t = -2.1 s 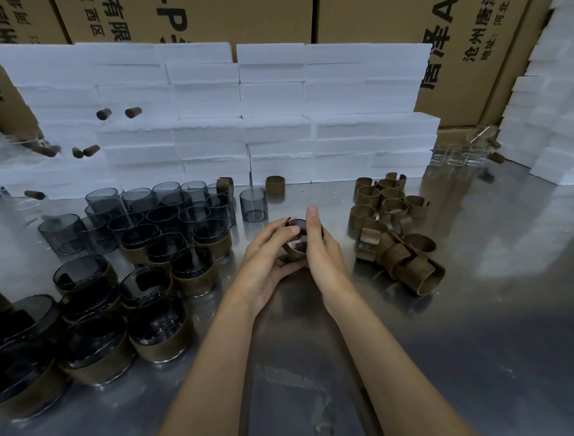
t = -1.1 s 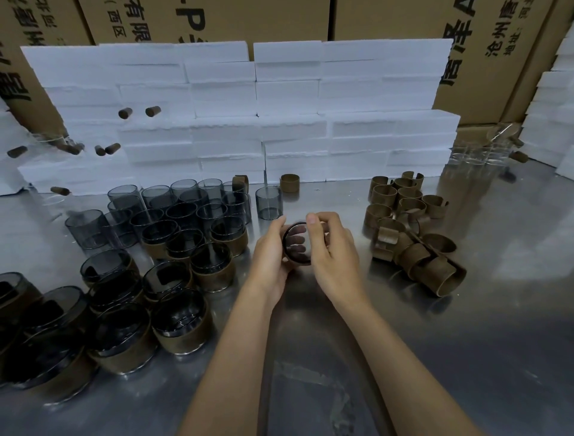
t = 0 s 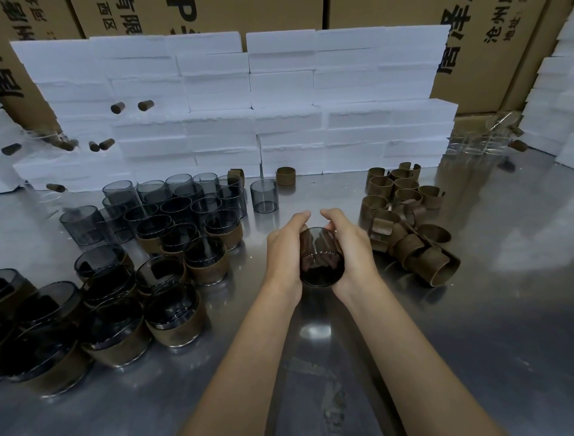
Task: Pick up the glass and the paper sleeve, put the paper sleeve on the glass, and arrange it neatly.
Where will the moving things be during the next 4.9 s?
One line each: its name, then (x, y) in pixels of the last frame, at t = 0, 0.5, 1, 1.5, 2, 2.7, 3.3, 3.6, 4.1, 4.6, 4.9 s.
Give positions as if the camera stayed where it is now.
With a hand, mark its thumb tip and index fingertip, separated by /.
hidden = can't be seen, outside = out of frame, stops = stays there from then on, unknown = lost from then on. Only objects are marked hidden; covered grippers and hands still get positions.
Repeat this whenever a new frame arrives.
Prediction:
smoky gray glass: (321, 257) (323, 253) (295, 216) (297, 222) (267, 233) (227, 246) stops
brown paper sleeve: (321, 264) (323, 255) (295, 216) (297, 231) (268, 243) (230, 258) stops
smoky gray glass: (265, 196) (265, 196) (265, 196) (265, 196) (265, 196) (265, 196) (281, 196) (304, 211) (307, 232) (304, 227) (305, 224)
left hand: (314, 214)/(309, 231) (319, 209)/(324, 236) (281, 205)/(311, 212) (277, 205)/(300, 212) (279, 230)/(281, 202) (266, 238)/(275, 215) (293, 202)/(282, 200) (308, 195)/(280, 198) (303, 204)/(301, 220) (285, 211)/(289, 223) (282, 208)/(303, 220)
right hand: (314, 214)/(322, 233) (332, 205)/(334, 229) (331, 199)/(323, 195) (281, 242)/(306, 198) (279, 266)/(291, 225) (302, 236)/(307, 223) (316, 225)/(316, 221) (321, 204)/(329, 212) (309, 196)/(283, 220) (326, 208)/(311, 220) (303, 201)/(292, 217)

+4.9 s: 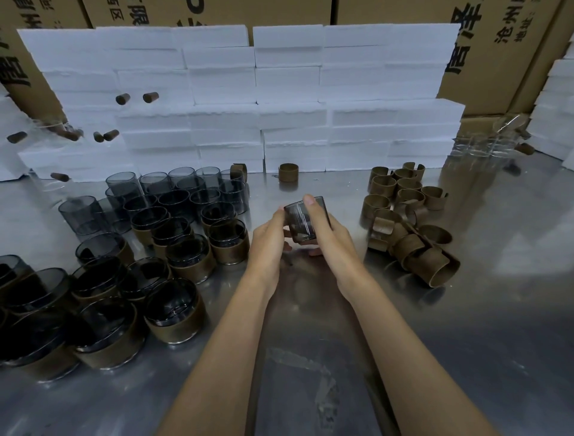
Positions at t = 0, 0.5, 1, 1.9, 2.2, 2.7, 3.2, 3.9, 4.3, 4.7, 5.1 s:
smoky gray glass: (306, 220) (306, 220) (311, 224) (307, 214) (305, 216) (293, 223) (301, 222) (272, 216) (274, 215) (278, 216) (300, 218)
brown paper sleeve: (289, 173) (289, 173) (289, 173) (289, 173) (289, 173) (289, 173) (289, 173) (289, 173) (291, 172) (300, 178) (313, 217)
left hand: (283, 204)/(304, 217) (289, 203)/(291, 221) (304, 200)/(325, 219) (292, 210)/(305, 199) (319, 215)/(307, 203) (274, 214)/(286, 210) (284, 205)/(304, 209) (267, 199)/(277, 203) (262, 205)/(277, 202) (269, 200)/(280, 203) (303, 202)/(303, 207)
right hand: (304, 197)/(293, 213) (328, 207)/(310, 216) (314, 200)/(306, 212) (328, 199)/(306, 215) (325, 205)/(306, 214) (297, 203)/(293, 219) (305, 202)/(313, 219) (299, 182)/(296, 178) (293, 185)/(293, 179) (296, 176)/(304, 182) (288, 228)/(307, 195)

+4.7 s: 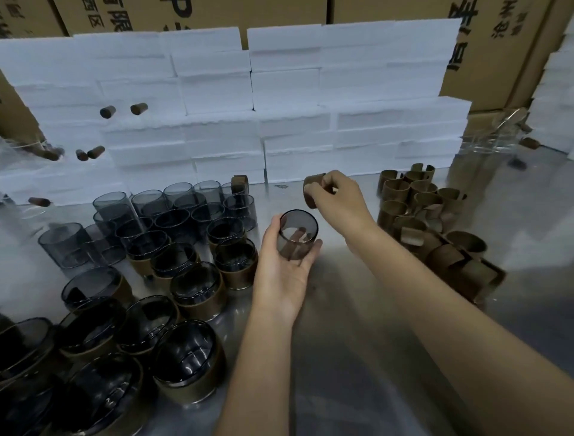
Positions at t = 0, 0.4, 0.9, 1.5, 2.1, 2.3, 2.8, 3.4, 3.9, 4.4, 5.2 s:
smoky gray glass: (297, 234) (323, 236) (328, 239) (322, 238) (328, 239) (316, 244) (332, 266) (333, 273) (348, 263) (307, 230) (316, 232)
brown paper sleeve: (316, 190) (339, 234) (333, 249) (328, 247) (328, 255) (316, 265) (333, 293) (332, 276) (349, 255) (307, 233) (316, 241)
left hand: (283, 216)/(294, 218) (327, 217)/(320, 221) (333, 230)/(328, 222) (331, 233)/(323, 219) (326, 228)/(325, 221) (299, 222)/(319, 228) (311, 225)/(312, 246) (319, 226)/(314, 254) (349, 218)/(349, 237) (290, 220)/(311, 218) (297, 215)/(307, 214)
right hand: (310, 187)/(321, 194) (311, 248)/(328, 209) (337, 219)/(331, 200) (342, 196)/(309, 223) (349, 201)/(319, 226) (333, 213)/(317, 225) (331, 223)/(341, 240) (317, 232)/(323, 236) (356, 212)/(362, 228) (341, 215)/(326, 213) (302, 249)/(319, 222)

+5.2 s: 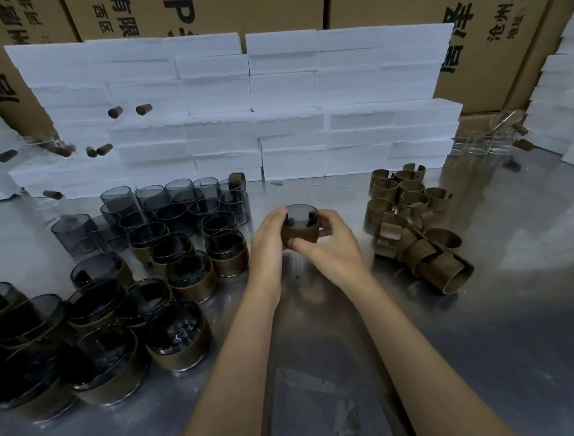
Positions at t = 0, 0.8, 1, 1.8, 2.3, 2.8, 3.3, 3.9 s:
smoky gray glass: (300, 226) (258, 227) (245, 227) (243, 230) stops
brown paper sleeve: (300, 234) hidden hidden hidden (243, 242) stops
smoky gray glass: (236, 207) (236, 207) (236, 207) (298, 210) (344, 213) (311, 237) (304, 237) (306, 240)
left hand: (284, 210)/(294, 210) (277, 234)/(274, 213) (257, 236)/(258, 210) (251, 201)/(244, 202) (322, 190)/(326, 207) (294, 226)/(294, 228) (295, 226)/(302, 239) (300, 225)/(291, 224)
right hand: (288, 242)/(305, 217) (290, 256)/(298, 230) (289, 253)/(297, 233) (304, 232)/(303, 229) (345, 196)/(307, 206) (321, 205)/(295, 233) (305, 211)/(293, 225) (312, 214)/(291, 227)

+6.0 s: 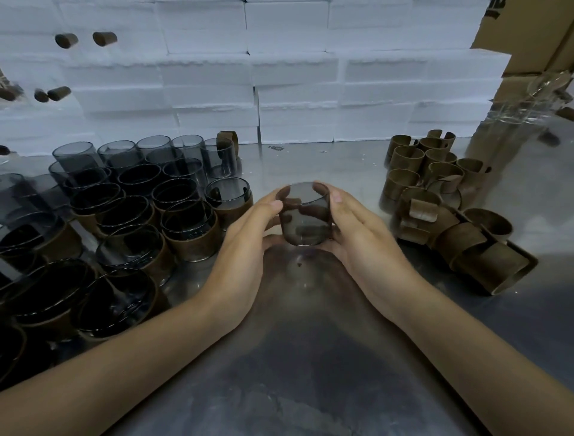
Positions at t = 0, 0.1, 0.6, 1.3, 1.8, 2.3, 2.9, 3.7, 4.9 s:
smoky gray glass: (306, 213) (309, 206) (291, 214) (300, 210) (297, 219) (271, 200) (261, 200) (283, 211) (302, 220)
brown paper sleeve: (227, 142) (227, 142) (227, 142) (227, 142) (227, 142) (227, 142) (252, 130) (315, 208) (317, 221)
left hand: (276, 212)/(291, 190) (285, 213)/(305, 185) (298, 208)/(289, 194) (318, 204)/(283, 179) (310, 209)/(299, 199) (258, 180)/(282, 188) (257, 185)/(274, 190) (310, 199)/(292, 191) (319, 230)/(310, 196)
right hand: (332, 193)/(307, 190) (334, 186)/(305, 200) (309, 209)/(294, 198) (312, 188)/(304, 199) (314, 205)/(324, 221) (258, 134)/(244, 148) (250, 132)/(244, 124) (295, 226)/(289, 211) (321, 156)/(280, 203)

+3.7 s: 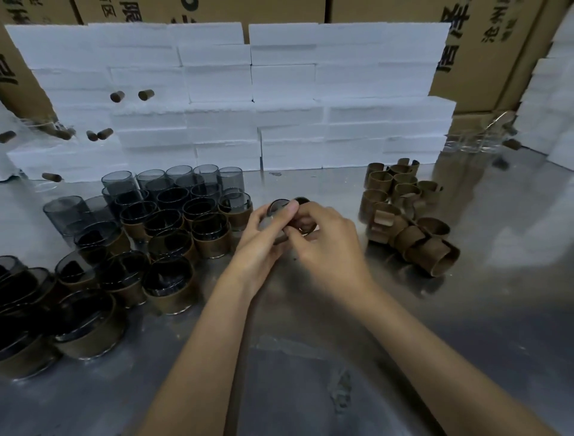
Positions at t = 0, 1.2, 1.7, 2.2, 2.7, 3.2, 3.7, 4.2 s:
smoky gray glass: (283, 218) (296, 224) (298, 224) (301, 223) (293, 244) (308, 254) (306, 258) (318, 250)
brown paper sleeve: (304, 216) (306, 225) (307, 225) (306, 228) (293, 263) (309, 279) (306, 264) (319, 246)
left hand: (300, 209)/(288, 205) (307, 230)/(302, 209) (308, 233)/(306, 207) (304, 230)/(299, 206) (266, 213)/(272, 227) (293, 212)/(287, 231) (287, 207)/(284, 234) (304, 191)/(313, 225)
right hand: (290, 228)/(287, 218) (307, 181)/(280, 213) (315, 181)/(287, 209) (323, 189)/(304, 214) (298, 215)/(297, 226) (310, 209)/(318, 233) (290, 223)/(298, 235) (315, 193)/(332, 228)

